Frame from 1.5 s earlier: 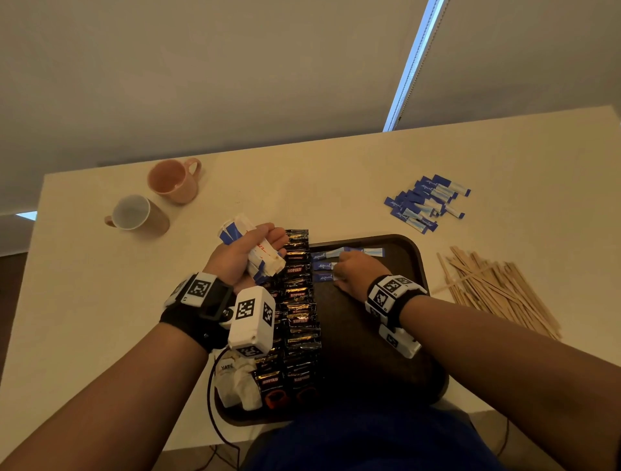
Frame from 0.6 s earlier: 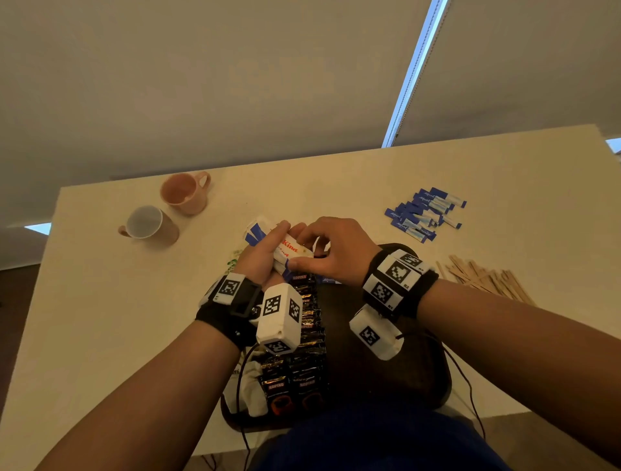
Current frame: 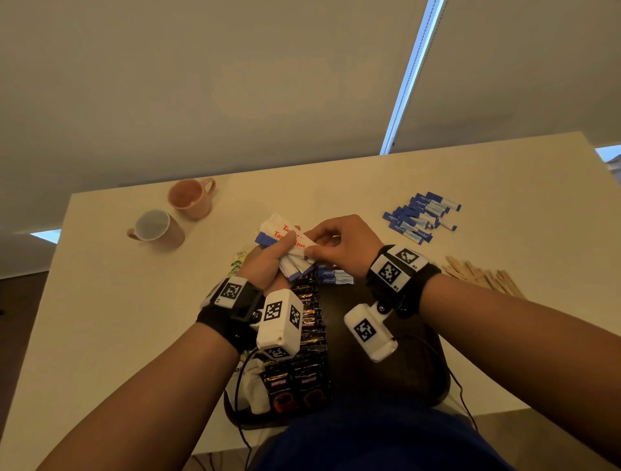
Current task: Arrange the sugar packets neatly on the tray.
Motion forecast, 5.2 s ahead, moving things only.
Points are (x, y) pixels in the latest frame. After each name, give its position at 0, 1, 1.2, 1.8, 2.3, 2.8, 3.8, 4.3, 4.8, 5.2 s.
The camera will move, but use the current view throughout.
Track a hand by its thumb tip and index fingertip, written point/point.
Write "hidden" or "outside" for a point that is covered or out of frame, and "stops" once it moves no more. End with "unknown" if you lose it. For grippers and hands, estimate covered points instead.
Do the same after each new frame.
bunch of blue and white sugar packets: (285, 248) (298, 253) (299, 254) (295, 253) (296, 254) (300, 252) (301, 259) (297, 258) (299, 257) (303, 258)
white sugar packets with red lettering: (296, 240) (406, 263) (400, 270) (398, 271) (399, 273) (400, 272) stops
white sugar packets with red lettering: hidden hidden hidden hidden hidden (311, 234) (410, 272) (406, 279) (407, 279) hidden
left hand: (291, 235)/(303, 232) (303, 230)/(313, 229) (305, 232)/(316, 229) (302, 233)/(312, 230) (301, 233)/(313, 233) (323, 230)/(326, 238) (312, 237)/(321, 236) (307, 236)/(315, 235) (309, 233)/(317, 239) (309, 238)/(321, 239)
right hand: (304, 248)/(305, 241) (407, 266)/(410, 265) (403, 277)/(408, 279) (396, 282)/(407, 274) (395, 276)/(406, 271) (314, 245)/(321, 252) (404, 277)/(411, 279) (398, 274)/(407, 271) (403, 263)/(408, 261) (338, 230)/(342, 236)

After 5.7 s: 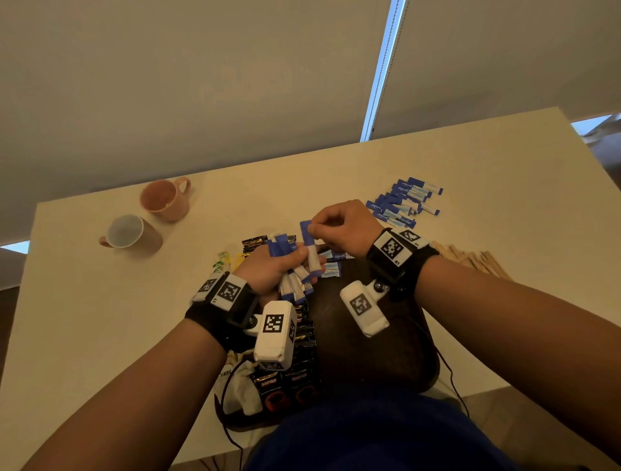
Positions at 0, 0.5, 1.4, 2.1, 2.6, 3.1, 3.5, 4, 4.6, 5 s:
bunch of blue and white sugar packets: (289, 268) (272, 263) (272, 263) (267, 261) (266, 261) (271, 264) (267, 264) (269, 264) (277, 262) (277, 270)
blue sugar packet: (310, 245) (351, 266) (350, 297) (346, 260) stops
left hand: (304, 249)/(314, 250) (282, 243)/(294, 245) (281, 241)/(293, 241) (277, 239)/(288, 238) (276, 239)/(287, 239) (280, 241)/(292, 242) (277, 242)/(288, 242) (276, 240)/(289, 242) (293, 226)/(299, 245) (293, 242)/(297, 260)
right hand: (310, 228)/(311, 233) (344, 244)/(346, 247) (353, 294)/(353, 289) (352, 257)/(353, 252) (352, 250)/(354, 247) (344, 272)/(347, 272) (354, 261)/(355, 254) (353, 256)/(353, 253) (287, 250)/(291, 250) (300, 255)/(301, 257)

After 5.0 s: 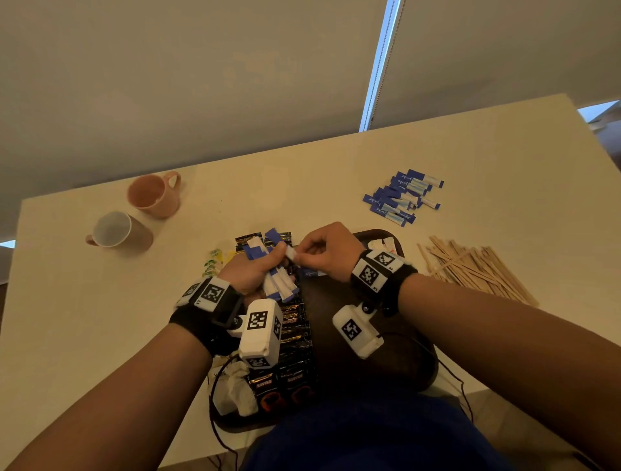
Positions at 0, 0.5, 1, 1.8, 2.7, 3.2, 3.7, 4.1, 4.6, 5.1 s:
bunch of blue and white sugar packets: (271, 270) (269, 269) (268, 269) (264, 266) (262, 268) (257, 269) (263, 259) (260, 249) (267, 251) (267, 255)
blue sugar packet: (281, 243) (350, 289) (347, 291) (343, 264) (342, 264) hidden hidden hidden hidden hidden
left hand: (286, 241)/(291, 259) (279, 243)/(292, 251) (278, 242)/(290, 251) (273, 237)/(284, 245) (271, 240)/(282, 248) (266, 240)/(278, 247) (257, 227)/(279, 239) (260, 226)/(280, 226) (264, 233)/(282, 238) (278, 224)/(283, 246)
right hand: (294, 255)/(295, 256) (359, 293)/(360, 287) (348, 291)/(351, 286) (347, 259)/(344, 250) (338, 268)/(342, 251) (316, 267)/(319, 251) (283, 242)/(290, 249) (267, 267)/(271, 258) (285, 248)/(284, 246) (291, 243)/(293, 252)

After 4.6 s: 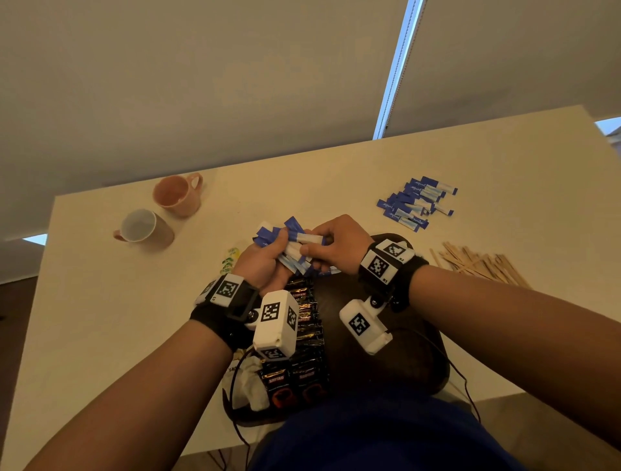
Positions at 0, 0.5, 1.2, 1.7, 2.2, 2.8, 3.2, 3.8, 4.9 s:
bunch of blue and white sugar packets: (284, 250) (285, 253) (275, 255) (276, 256) (276, 255) (272, 255) (274, 255) (278, 256) (289, 265)
pair of blue sugar packets: (304, 235) (306, 241) (346, 294) (343, 292) (345, 289) (330, 282) (329, 285) (328, 282) (335, 281)
left hand: (282, 232)/(298, 237) (296, 223)/(300, 245) (272, 231)/(291, 236) (273, 232)/(291, 236) (273, 231)/(291, 237) (268, 231)/(288, 237) (271, 231)/(289, 236) (274, 233)/(292, 237) (291, 246)/(304, 249)
right hand: (302, 247)/(301, 245) (308, 241)/(309, 251) (351, 299)/(348, 281) (349, 288)/(353, 282) (348, 286)/(351, 282) (337, 282)/(336, 278) (341, 282)/(340, 284) (332, 279)/(331, 276) (356, 254)/(361, 255)

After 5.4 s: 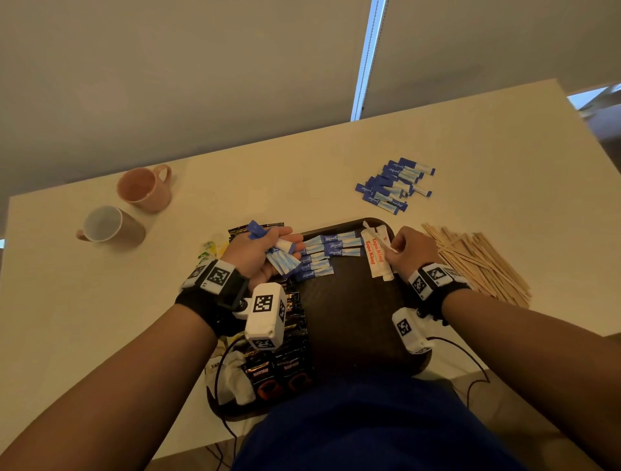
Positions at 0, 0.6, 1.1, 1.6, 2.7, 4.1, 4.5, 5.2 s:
bunch of blue and white sugar packets: (277, 252) (273, 252) (274, 251) (281, 249) (272, 240) hidden hidden hidden
blue sugar packet: hidden hidden hidden hidden (278, 247) (336, 259) stops
blue sugar packet: (272, 237) (268, 238) (270, 237) (274, 231) (259, 220) (252, 228) (250, 227) (258, 226)
left hand: (275, 229)/(292, 232) (271, 230)/(288, 232) (272, 228)/(289, 228) (278, 220)/(295, 218) (260, 213)/(281, 205) (251, 218)/(272, 214) (251, 219)/(271, 214) (260, 217)/(283, 214)
right hand: (386, 250)/(392, 248) (380, 256)/(388, 252) (348, 242)/(356, 246) (287, 244)/(293, 239) (276, 258)/(286, 251) (339, 267)/(340, 255) (338, 260)/(340, 253) (271, 234)/(276, 234)

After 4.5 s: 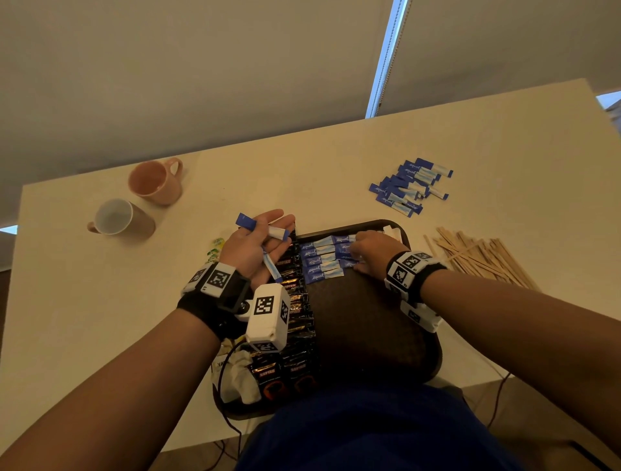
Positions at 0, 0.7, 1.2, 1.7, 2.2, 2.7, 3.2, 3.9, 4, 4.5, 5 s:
blue sugar packet: (262, 227) (270, 227) (336, 282) (346, 294) (346, 294) (346, 294) (346, 294) (346, 294) (345, 293) (351, 279) (346, 281)
blue sugar packet: (273, 267) (279, 271) (267, 277) (281, 272) (290, 257) (312, 266) (344, 283) (348, 274) stops
left hand: (262, 218)/(284, 214) (272, 216)/(295, 214) (249, 220)/(288, 236) (261, 221)/(296, 237) (274, 209)/(310, 218) (305, 267)/(306, 263) (292, 258)/(299, 255) stops
right hand: (349, 262)/(352, 255) (283, 235)/(288, 235) (350, 279)/(352, 278) (327, 264)/(337, 270) (291, 263)/(294, 265) (317, 263)/(320, 261) (353, 279)/(354, 280) (354, 264)/(359, 257) (347, 280)/(353, 273) (360, 276)/(359, 271) (350, 281)/(347, 273)

